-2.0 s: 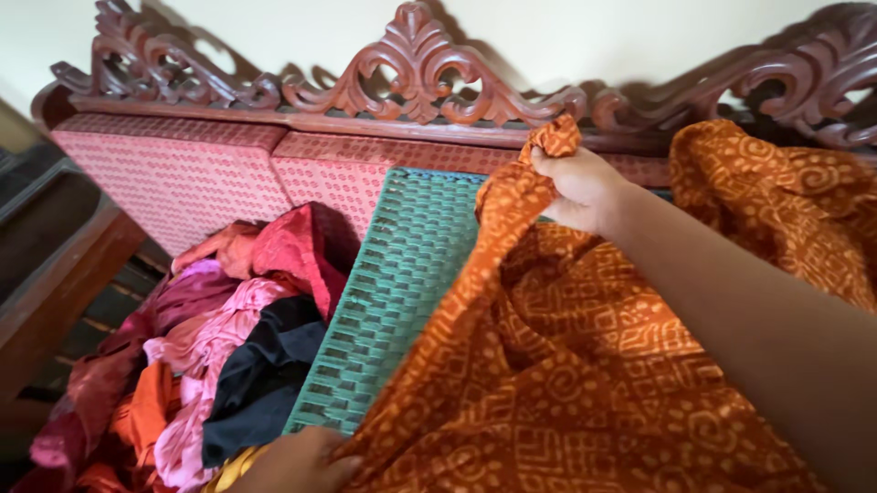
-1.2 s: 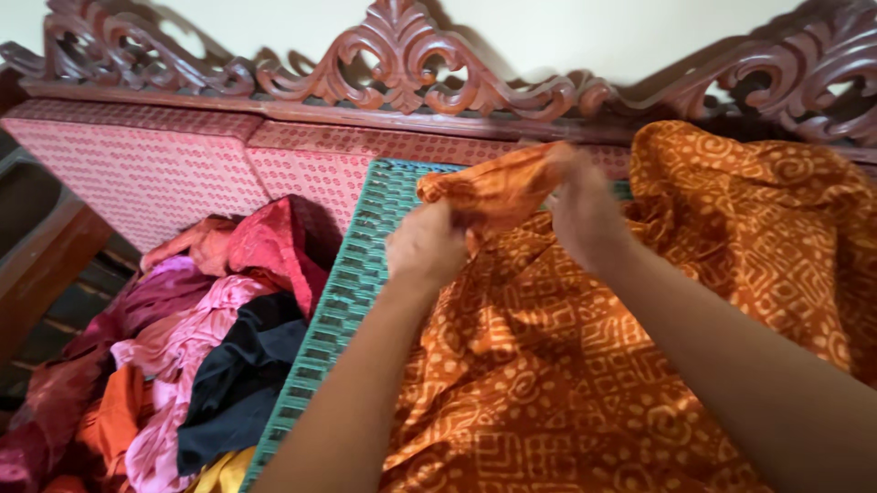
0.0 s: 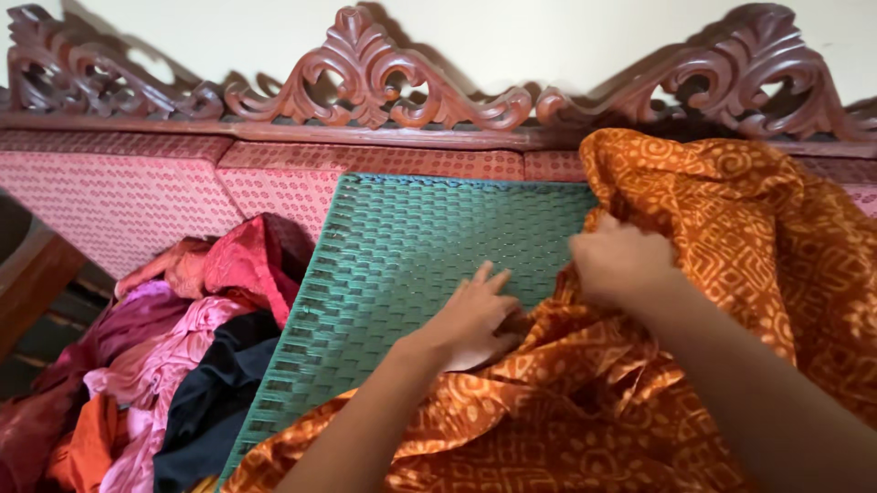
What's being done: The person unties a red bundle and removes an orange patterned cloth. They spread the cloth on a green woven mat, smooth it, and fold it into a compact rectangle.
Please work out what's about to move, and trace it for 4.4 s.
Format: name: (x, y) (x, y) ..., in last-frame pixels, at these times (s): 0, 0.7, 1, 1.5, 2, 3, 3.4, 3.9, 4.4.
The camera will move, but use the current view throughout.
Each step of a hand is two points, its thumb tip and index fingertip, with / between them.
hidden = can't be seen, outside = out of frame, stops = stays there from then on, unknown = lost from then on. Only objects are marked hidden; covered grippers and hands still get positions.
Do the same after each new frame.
orange patterned cloth: (644, 356) (625, 340) (625, 340) (631, 338) (627, 349) (608, 336) (607, 335) (593, 330) (592, 328)
left hand: (524, 340)/(521, 318) (385, 282)/(388, 270) (357, 242)/(355, 238) (350, 349)/(359, 306) (397, 362)/(365, 327) (363, 209)/(357, 208) (420, 255)/(425, 234) (378, 146)/(395, 161) (465, 197)/(465, 188)
right hand: (592, 275)/(583, 254) (604, 258)/(593, 237) (607, 255)/(599, 232) (561, 214)/(571, 190) (577, 260)/(592, 246) (576, 196)/(575, 196) (545, 228)/(589, 186) (525, 146)/(517, 128) (497, 171)/(522, 143)

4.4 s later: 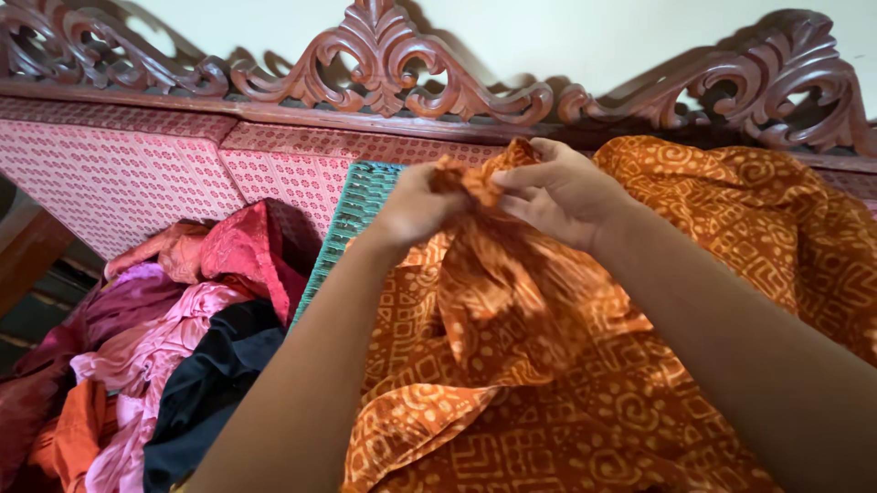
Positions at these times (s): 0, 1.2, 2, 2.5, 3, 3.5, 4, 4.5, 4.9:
orange patterned cloth: (603, 336) (608, 335) (605, 338) (558, 341) (522, 338) (500, 319) (544, 292) (579, 329) (572, 317)
left hand: (474, 200)/(473, 190) (363, 143)/(372, 147) (467, 174)/(480, 175) (406, 477)/(337, 339) (326, 377)/(325, 376) (287, 380)/(279, 359) (423, 323)/(383, 271) (416, 298)/(393, 257) outside/(707, 448)
right hand: (508, 173)/(530, 144) (569, 98)/(568, 87) (483, 177)/(479, 152) (484, 128)/(473, 133) (419, 213)/(408, 191) (389, 250)/(367, 186) (414, 276)/(414, 235) (669, 319)/(695, 280) (808, 388)/outside

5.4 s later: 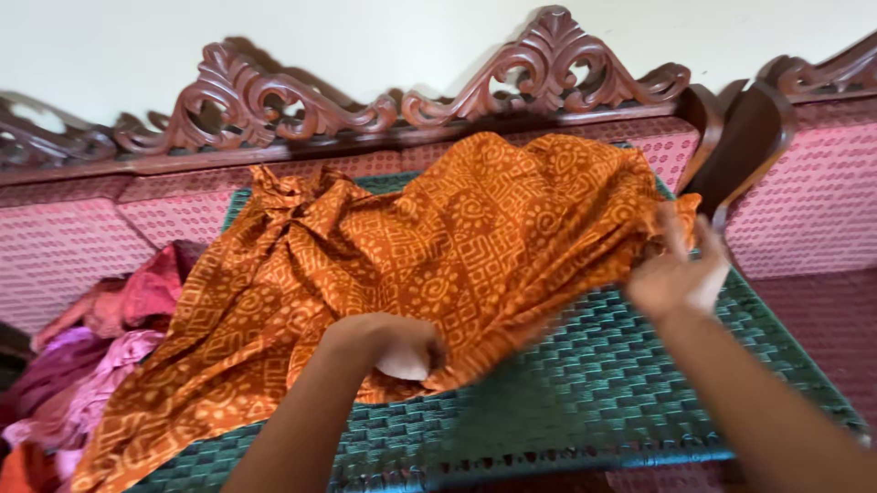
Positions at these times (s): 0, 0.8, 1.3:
orange patterned cloth: (404, 267) (388, 264) (420, 253)
left hand: (406, 372)/(412, 382) (547, 168)/(544, 166) (670, 316)/(694, 321)
right hand: (690, 223)/(652, 206) (607, 237)/(609, 203) (653, 154)/(639, 146)

